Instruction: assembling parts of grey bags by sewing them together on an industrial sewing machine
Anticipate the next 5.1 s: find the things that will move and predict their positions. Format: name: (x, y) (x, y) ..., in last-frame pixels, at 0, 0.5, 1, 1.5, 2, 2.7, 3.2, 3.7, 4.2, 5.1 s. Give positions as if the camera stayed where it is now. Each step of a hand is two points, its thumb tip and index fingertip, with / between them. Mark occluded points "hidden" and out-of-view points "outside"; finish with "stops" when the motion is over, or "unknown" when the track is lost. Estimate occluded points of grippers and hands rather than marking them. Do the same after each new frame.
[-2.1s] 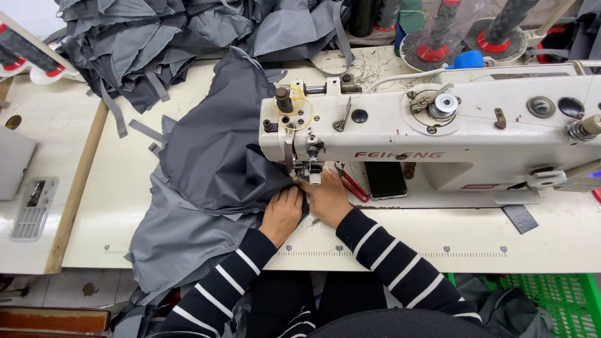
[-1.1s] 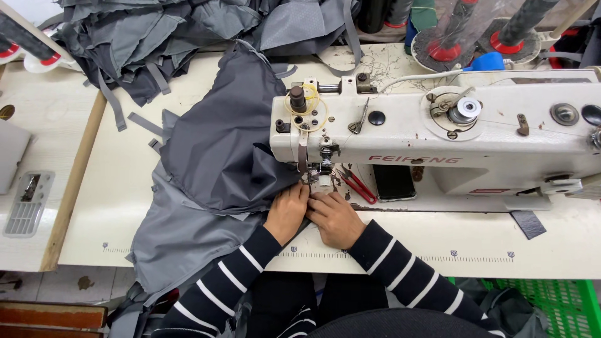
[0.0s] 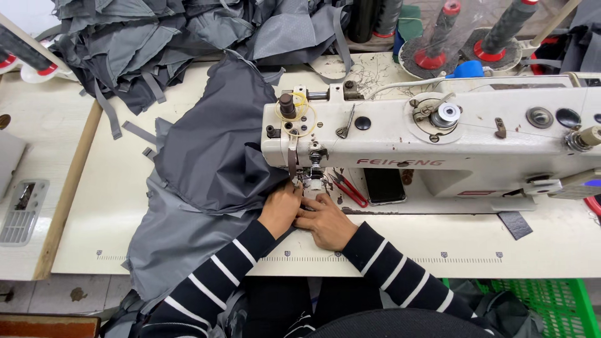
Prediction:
grey two-tone fabric bag piece with straps: (207, 180) (207, 180) (209, 185) (204, 186) (210, 179) (209, 189) (211, 193) stops
left hand: (296, 193)/(298, 189) (294, 201)/(295, 200) (291, 194)/(291, 190) (296, 198)/(298, 183) (283, 201)/(292, 193) (280, 208)/(289, 201) (288, 214)/(296, 202) (289, 208)/(299, 195) (289, 200)/(293, 199) (297, 194)/(292, 194)
right hand: (310, 224)/(295, 223) (304, 224)/(294, 221) (302, 222)/(290, 220) (299, 223)/(293, 224) (296, 220)/(293, 218) (296, 228)/(297, 230) (298, 228)/(295, 230) (298, 222)/(294, 225) (300, 218)/(297, 219) (295, 219)/(295, 213)

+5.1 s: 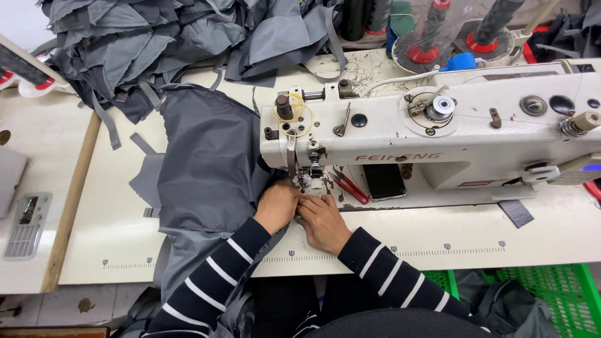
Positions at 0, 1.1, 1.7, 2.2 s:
grey two-tone fabric bag piece with straps: (212, 199) (210, 202) (205, 201) (216, 146)
left hand: (298, 194)/(293, 195) (291, 204)/(297, 198) (290, 204)/(295, 194) (293, 196)/(297, 184)
right hand: (297, 219)/(297, 213) (477, 200)/(489, 183) (504, 201)/(515, 186) outside

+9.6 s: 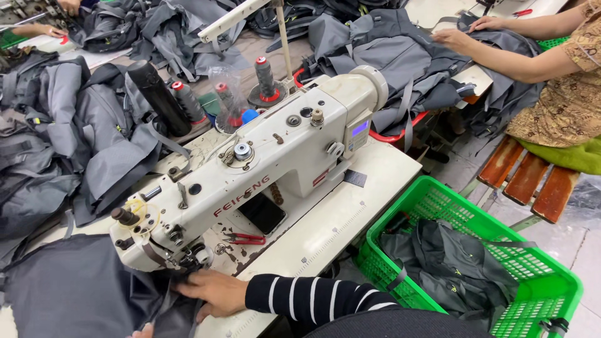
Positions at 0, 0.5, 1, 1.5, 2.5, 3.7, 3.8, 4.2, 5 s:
grey two-tone fabric bag piece with straps: (89, 300) outside outside (122, 333) (120, 334) outside outside (127, 336) (129, 326)
right hand: (195, 319)/(175, 291) (189, 329)/(186, 309) (236, 325)/(232, 327) (229, 302)/(213, 310) (199, 273)/(198, 274) (222, 296)/(213, 299) (221, 293)/(209, 295) (233, 291)/(212, 291) (232, 286)/(211, 288)

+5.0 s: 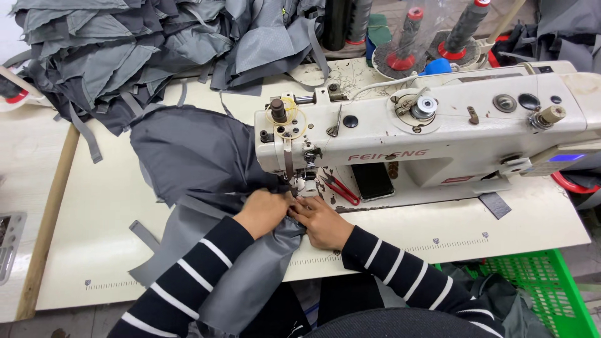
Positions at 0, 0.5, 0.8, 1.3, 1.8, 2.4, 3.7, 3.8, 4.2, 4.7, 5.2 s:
left hand: (281, 205)/(287, 197) (280, 193)/(283, 186) (278, 192)/(283, 185) (279, 190)/(278, 181) (278, 204)/(287, 196) (275, 202)/(287, 197) (282, 198)/(284, 198) (284, 201)/(281, 204) (284, 205)/(286, 202) (284, 204)/(286, 201) (276, 195)/(284, 190)
right hand: (308, 224)/(290, 214) (305, 188)/(302, 189) (295, 186)/(295, 185) (293, 187)/(294, 184) (295, 192)/(293, 192) (309, 213)/(296, 196) (304, 215)/(296, 216) (303, 217)/(297, 218) (300, 217)/(297, 220) (304, 218)/(297, 219) (309, 220)/(297, 215)

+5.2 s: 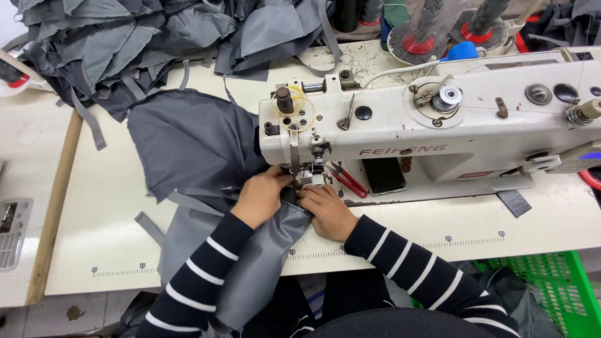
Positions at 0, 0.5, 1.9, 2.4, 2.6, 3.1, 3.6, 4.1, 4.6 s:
left hand: (282, 187)/(290, 181) (284, 179)/(288, 170) (288, 191)/(290, 188) (287, 194)/(291, 191) (289, 194)/(289, 194) (290, 190)/(285, 193) (290, 191)/(286, 198) (291, 194)/(289, 193) (284, 191)/(286, 188)
right hand: (316, 213)/(303, 207) (316, 209)/(300, 204) (307, 189)/(301, 190) (312, 192)/(300, 188) (311, 190)/(301, 189) (313, 209)/(306, 205) (305, 220)/(310, 216) stops

